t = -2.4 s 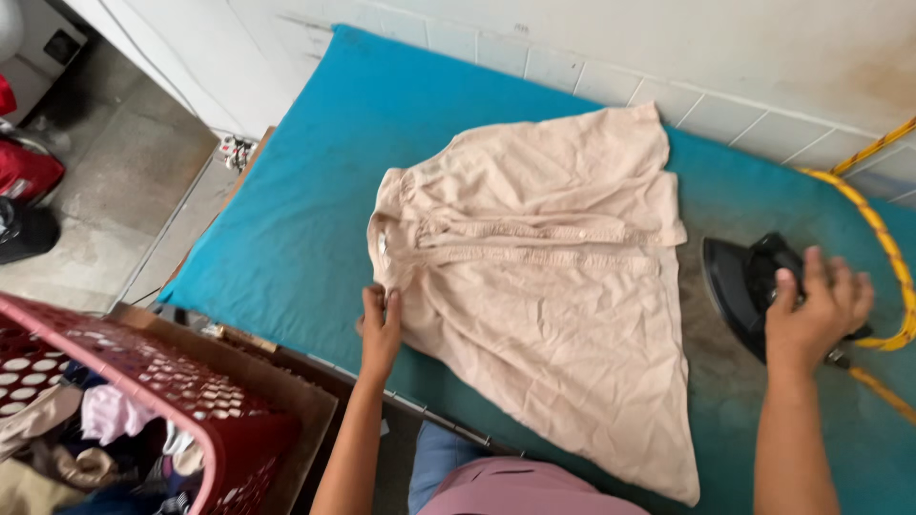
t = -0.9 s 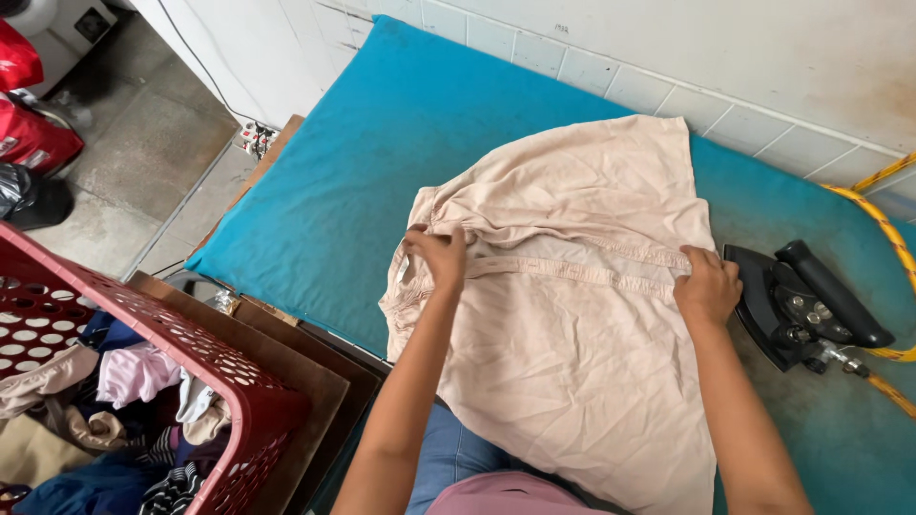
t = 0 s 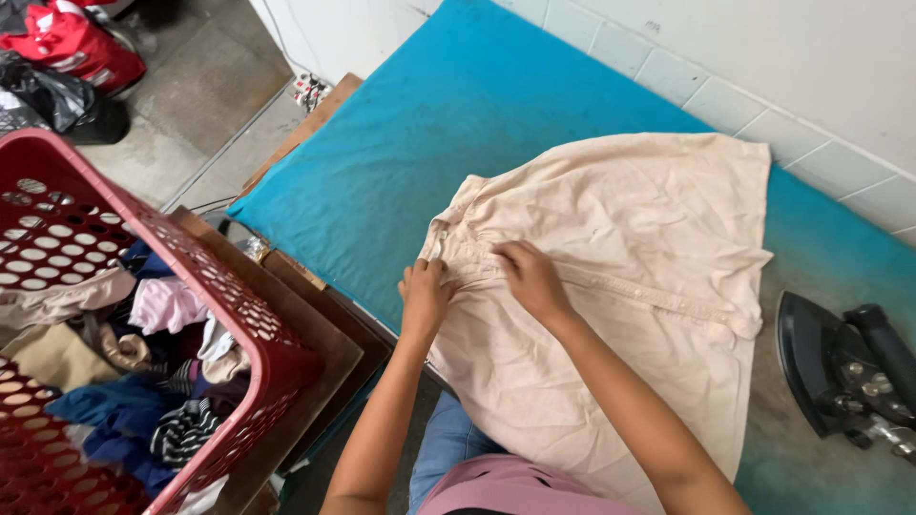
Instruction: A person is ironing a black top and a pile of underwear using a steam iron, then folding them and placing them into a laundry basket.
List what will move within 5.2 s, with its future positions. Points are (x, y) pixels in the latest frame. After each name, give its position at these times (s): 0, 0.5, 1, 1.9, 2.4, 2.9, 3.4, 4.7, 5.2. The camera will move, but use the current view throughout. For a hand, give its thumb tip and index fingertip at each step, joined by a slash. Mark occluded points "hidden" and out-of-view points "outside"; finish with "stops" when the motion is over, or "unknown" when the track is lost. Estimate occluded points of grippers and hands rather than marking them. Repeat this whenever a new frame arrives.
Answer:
left hand: (462, 294)/(445, 280) (457, 296)/(448, 274) (460, 285)/(454, 254) (467, 279)/(446, 251) (466, 281)/(440, 252) (468, 285)/(466, 283) (471, 284)/(468, 280) (481, 290)/(480, 268) (499, 295)/(499, 288)
right hand: (500, 264)/(492, 258) (468, 255)/(470, 256) (468, 270)/(468, 272) (465, 269)/(466, 270) (466, 270)/(467, 269) (472, 272)/(471, 269) (468, 267)/(470, 265) (485, 244)/(485, 237) (506, 283)/(504, 278)

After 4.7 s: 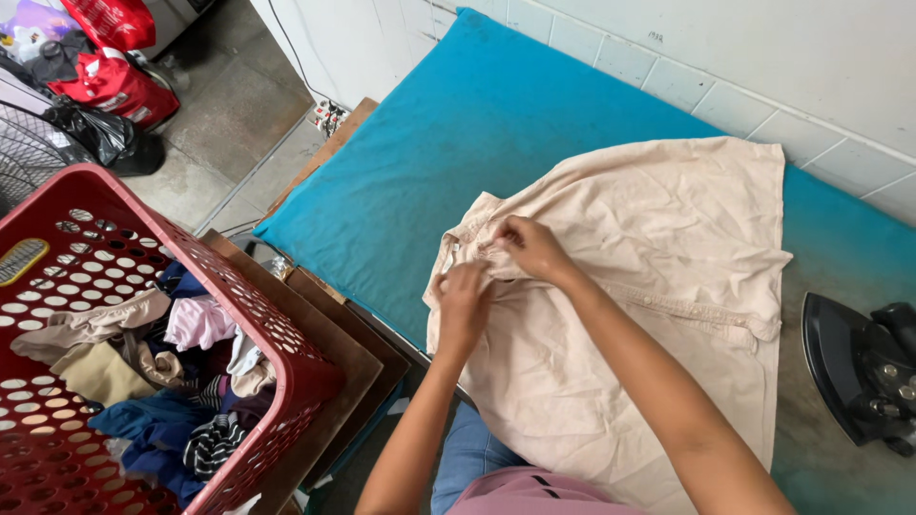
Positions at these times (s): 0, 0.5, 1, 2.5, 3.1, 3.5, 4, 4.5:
pale peach sleeveless blouse: (627, 303) (633, 295) (631, 298) (629, 300) (621, 303) (623, 315) (645, 287) (636, 303)
left hand: (495, 295)/(493, 273) (513, 300)/(513, 293) (515, 297)/(514, 282) (520, 301)/(503, 258) (527, 300)/(527, 293) (525, 299)/(530, 300) (557, 313)/(558, 302) (552, 306)/(553, 303)
right hand: (497, 250)/(498, 244) (519, 288)/(517, 283) (520, 280)/(522, 283) (518, 283)/(514, 281) (706, 342)/(714, 324) (776, 377)/(786, 383) (578, 295)/(572, 290) (562, 293)/(559, 293)

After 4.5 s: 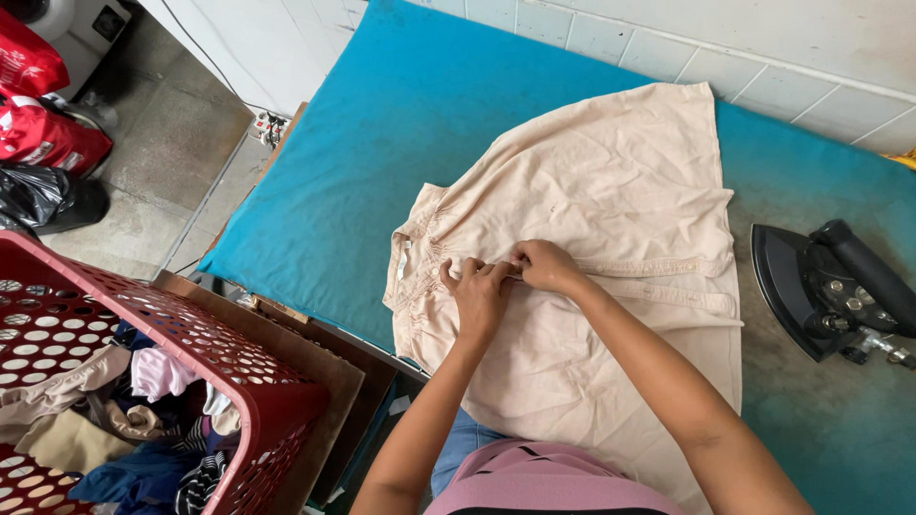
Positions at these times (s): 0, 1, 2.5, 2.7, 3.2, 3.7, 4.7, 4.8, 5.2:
pale peach sleeveless blouse: (590, 269) (572, 296) (569, 301) (569, 301) (590, 245) (580, 247) (555, 273) (566, 274) (574, 273)
left hand: (510, 287)/(510, 284) (505, 284)/(510, 268) (546, 283)/(545, 274) (544, 281)/(545, 273) (589, 296)/(588, 278) (594, 290)/(595, 287) (629, 300)/(632, 273) (641, 298)/(645, 273) (642, 290)/(651, 280)
right hand: (517, 272)/(515, 273) (533, 257)/(530, 245) (558, 274)/(556, 271) (555, 273)/(551, 272) (608, 275)/(607, 269) (602, 278)/(600, 277) (664, 247)/(659, 243) (668, 264)/(663, 258) (659, 280)/(648, 277)

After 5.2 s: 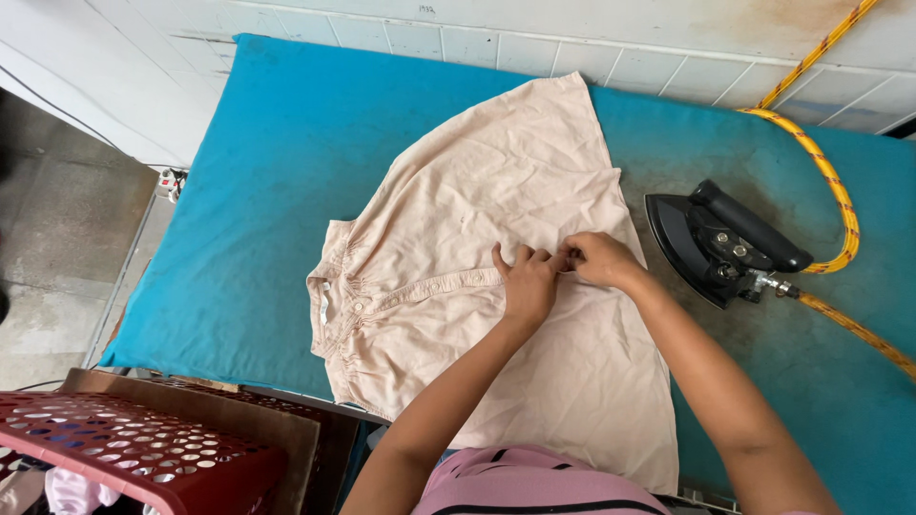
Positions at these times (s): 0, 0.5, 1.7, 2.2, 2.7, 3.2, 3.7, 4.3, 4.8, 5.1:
black steam iron with yellow hose: (719, 243) (719, 243) (719, 243) (719, 243) (719, 243) (719, 243) (719, 243) (719, 243) (606, 171) (395, 258)
left hand: (558, 281)/(563, 270) (553, 279)/(549, 278) (593, 280)/(598, 272) (599, 276)/(605, 276) (598, 273)/(596, 263) (598, 269)/(589, 254) (591, 269)/(581, 247) (316, 231)/(295, 231) (295, 239)/(299, 250) (291, 242)/(293, 243)
right hand: (571, 268)/(562, 267) (561, 278)/(561, 273) (612, 255)/(594, 251) (612, 256)/(603, 260) (604, 260)/(604, 264) (600, 264)/(603, 259) (605, 260)/(604, 258) (633, 258)/(634, 247) (557, 169)/(603, 159) (355, 278)/(380, 246)

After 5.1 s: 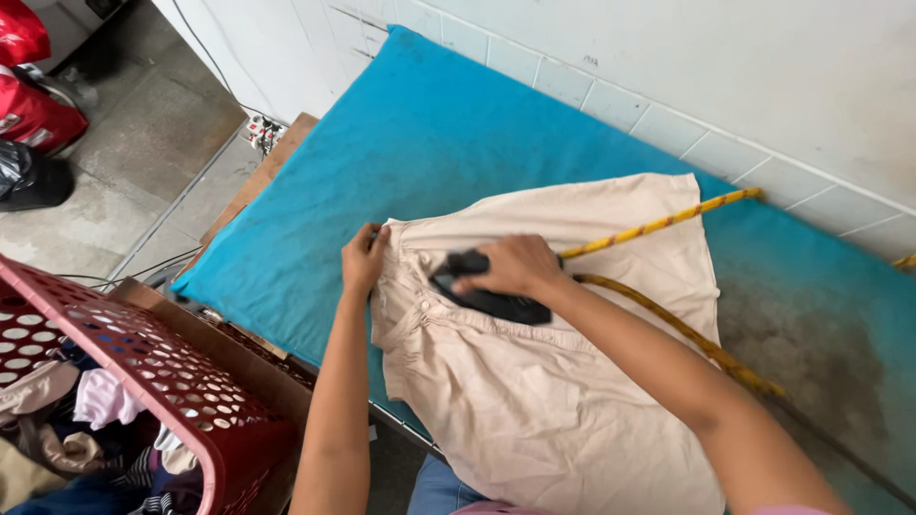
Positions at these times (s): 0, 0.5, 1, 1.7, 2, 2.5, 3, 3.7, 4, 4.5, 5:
pale peach sleeveless blouse: (551, 340) (558, 333) (542, 339) (556, 324) (559, 291) (550, 305) (541, 299) (539, 301) (541, 298) (543, 299) (554, 304)
black steam iron with yellow hose: (491, 286) (678, 211) (604, 286) (831, 308) (831, 308) (814, 319) (495, 458) (567, 474) (627, 413) (673, 453) (855, 397)
left hand: (388, 234)/(387, 235) (382, 235)/(384, 234) (373, 231)/(376, 232) (396, 202)/(384, 215) (401, 223)/(357, 209) (365, 320)/(354, 330) (343, 319)/(342, 327) (344, 320)/(342, 324) (343, 318)/(343, 325) (344, 315)/(342, 322) (356, 258)/(343, 268)
right hand: (456, 296)/(482, 270) (668, 168)/(709, 190) (572, 263)/(599, 270) (727, 184)/(727, 189) (706, 213)/(731, 195) (815, 289)/(870, 305) (475, 483)/(516, 451) (544, 458)/(596, 450) (597, 376)/(640, 360) (643, 410)/(689, 419) (859, 365)/outside

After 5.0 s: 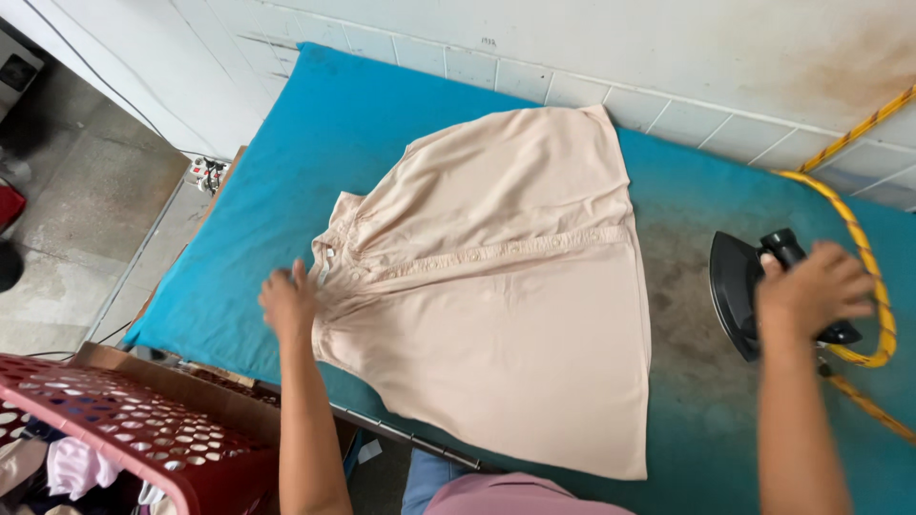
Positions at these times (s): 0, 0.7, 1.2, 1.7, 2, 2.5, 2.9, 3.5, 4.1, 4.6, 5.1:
pale peach sleeveless blouse: (501, 275) (531, 193) (582, 118) (534, 301) (547, 310) (533, 325) (530, 321) (537, 346) (522, 340) (515, 340) (510, 367)
black steam iron with yellow hose: (759, 293) (774, 294) (774, 294) (774, 294) (774, 294) (774, 294) (774, 294) (774, 294) (774, 294) (705, 294) (447, 332)
left hand: (298, 269)/(290, 283) (294, 76)/(283, 91) (283, 46)/(267, 33) (348, 366)/(335, 359) (359, 402)/(346, 387) (349, 436)/(353, 429) (351, 435)/(365, 435) (348, 360)/(343, 340) (362, 277)/(342, 282) (347, 271)/(343, 284) (347, 265)/(338, 274)
right hand: (776, 268)/(823, 265) (735, 76)/(757, 74) (855, 162)/(882, 160) (705, 412)/(725, 417) (733, 457)/(765, 449) (676, 409)/(680, 407) (677, 402)/(667, 377) (719, 450)/(722, 438) (594, 220)/(618, 197) (705, 271)/(750, 287) (459, 322)/(510, 308)

